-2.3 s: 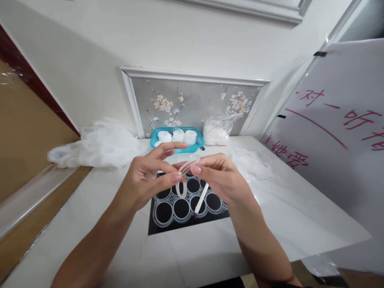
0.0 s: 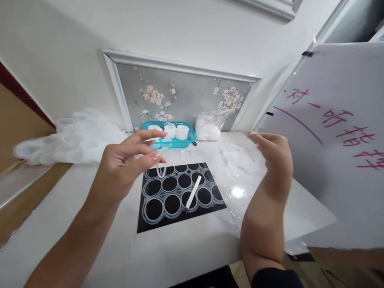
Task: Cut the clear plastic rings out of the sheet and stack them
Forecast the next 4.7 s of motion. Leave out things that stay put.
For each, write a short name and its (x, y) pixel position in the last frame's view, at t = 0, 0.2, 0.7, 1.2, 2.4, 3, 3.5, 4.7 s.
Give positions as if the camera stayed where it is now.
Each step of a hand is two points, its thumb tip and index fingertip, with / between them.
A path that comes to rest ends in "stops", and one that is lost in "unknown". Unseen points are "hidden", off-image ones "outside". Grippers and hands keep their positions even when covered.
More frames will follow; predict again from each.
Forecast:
small bunch of clear plastic rings: (161, 163) (171, 169) (169, 165) (172, 167) (196, 163) (196, 153) (181, 159) (178, 165)
left hand: (159, 152)/(165, 160) (162, 152)/(167, 161) (166, 153)/(171, 161) (166, 153)/(170, 161) (175, 165)/(174, 167) (165, 166)/(165, 165) (138, 143)/(152, 143) (177, 174)/(182, 160)
right hand: (248, 135)/(247, 138) (249, 147)/(249, 149) (246, 153)/(245, 155) (230, 158)/(232, 158) (189, 146)/(183, 146) (226, 128)/(194, 130) (205, 153)/(186, 158) (179, 165)/(173, 164)

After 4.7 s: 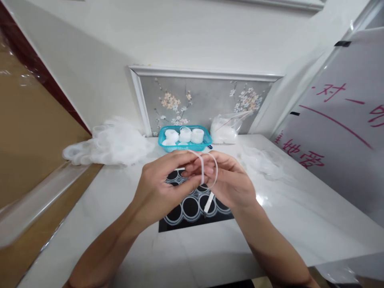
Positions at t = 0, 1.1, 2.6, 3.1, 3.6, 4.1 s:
small bunch of clear plastic rings: (203, 166) (206, 159) (211, 180) (203, 188) (198, 143) (178, 141)
left hand: (201, 175)/(206, 162) (202, 167)/(204, 167) (192, 167)/(197, 167) (186, 167)/(203, 162) (187, 182)/(189, 159) (177, 180)/(179, 158)
right hand: (205, 166)/(198, 165) (212, 158)/(203, 149) (218, 200)/(233, 169) (204, 222)/(223, 199) (201, 130)/(196, 134) (172, 142)/(175, 141)

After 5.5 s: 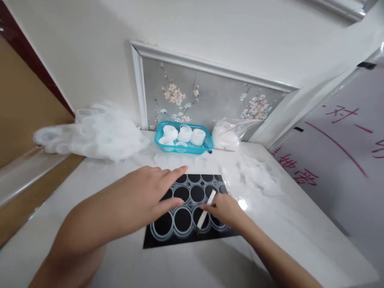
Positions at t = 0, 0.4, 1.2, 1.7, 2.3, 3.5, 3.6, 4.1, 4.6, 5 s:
white craft knife: (206, 210) (211, 215) (198, 222) (190, 221) (190, 230) (215, 192) (211, 212) (211, 227) (262, 195) (230, 226)
bunch of clear plastic rings: hidden hidden hidden hidden hidden hidden (182, 204) (186, 222) (196, 220) (203, 219)
right hand: (201, 202)/(219, 213) (205, 209)/(213, 217) (179, 229)/(178, 230) (173, 232)/(171, 233) (174, 235)/(170, 237) (203, 182)/(196, 181) (194, 206)/(190, 209) (190, 230)/(187, 233) (226, 188)/(216, 186) (210, 226)/(205, 230)

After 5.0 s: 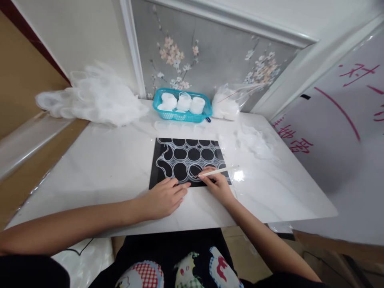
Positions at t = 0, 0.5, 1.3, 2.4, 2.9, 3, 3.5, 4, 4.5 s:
white craft knife: (216, 171) (207, 191) (234, 172) (249, 172) (294, 141) (281, 127) (279, 97) (269, 106) (280, 106)
bunch of clear plastic rings: (195, 171) (196, 171) (212, 167) (227, 168) (222, 160) (220, 157) (203, 128) (204, 134) (208, 138)
left hand: (183, 198)/(186, 192) (187, 195)/(189, 192) (204, 188)/(205, 187) (217, 186)/(218, 182) (215, 191)/(217, 186) (217, 184)/(221, 183) (189, 133)/(193, 132) (206, 145)/(202, 154) (209, 155)/(205, 162)
right hand: (200, 175)/(197, 179) (201, 176)/(194, 177) (218, 172)/(213, 177) (232, 171)/(228, 175) (267, 141)/(259, 140) (260, 123)/(253, 126) (242, 98)/(240, 105) (227, 110)/(223, 115) (239, 105)/(234, 111)

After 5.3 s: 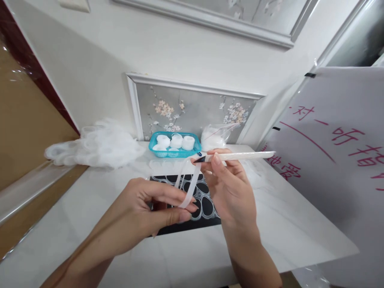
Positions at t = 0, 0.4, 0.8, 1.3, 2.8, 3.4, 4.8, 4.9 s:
white craft knife: (235, 157) (247, 159) (227, 165) (213, 180) (227, 200) (220, 193) (223, 189) (223, 191)
bunch of clear plastic rings: (188, 184) (194, 181) (174, 171) (165, 185) (172, 193) (171, 188) (181, 202) (181, 203)
left hand: (191, 213)/(193, 205) (184, 196)/(185, 181) (167, 178)/(167, 153) (172, 180)/(170, 157) (183, 179)/(182, 166) (180, 173)/(179, 164) (196, 235)/(200, 179) (196, 238)/(200, 180)
right hand: (213, 154)/(211, 156) (221, 159)/(220, 161) (195, 180)/(189, 184) (180, 213)/(171, 212) (187, 255)/(182, 255) (185, 243)/(178, 240) (224, 205)/(226, 213) (225, 201)/(223, 212)

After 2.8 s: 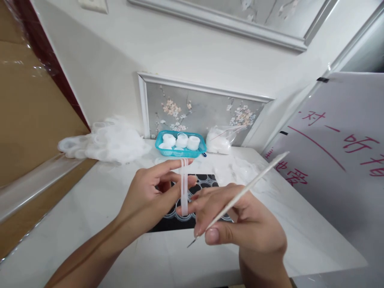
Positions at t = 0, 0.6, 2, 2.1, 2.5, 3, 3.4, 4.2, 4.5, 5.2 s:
white craft knife: (240, 196) (232, 190) (236, 186) (236, 187) (242, 183) (261, 163) (261, 163) (269, 167) (268, 179) (264, 206)
bunch of clear plastic rings: (184, 187) (183, 183) (193, 196) (193, 197) (197, 195) (208, 177) (206, 174) (206, 179) (202, 192) (179, 168)
left hand: (194, 176)/(192, 163) (191, 170)/(189, 161) (205, 229)/(210, 176) (206, 232)/(211, 177) (204, 210)/(210, 190) (203, 195)/(209, 194) (203, 196)/(204, 198) (199, 201)/(202, 206) (192, 180)/(199, 180) (197, 186)/(189, 160)
right hand: (202, 244)/(196, 244) (197, 234)/(192, 231) (239, 200)/(237, 209) (239, 196)/(235, 207) (244, 195)/(242, 208) (272, 174)/(257, 185) (267, 161)/(258, 171) (279, 177)/(256, 190) unknown

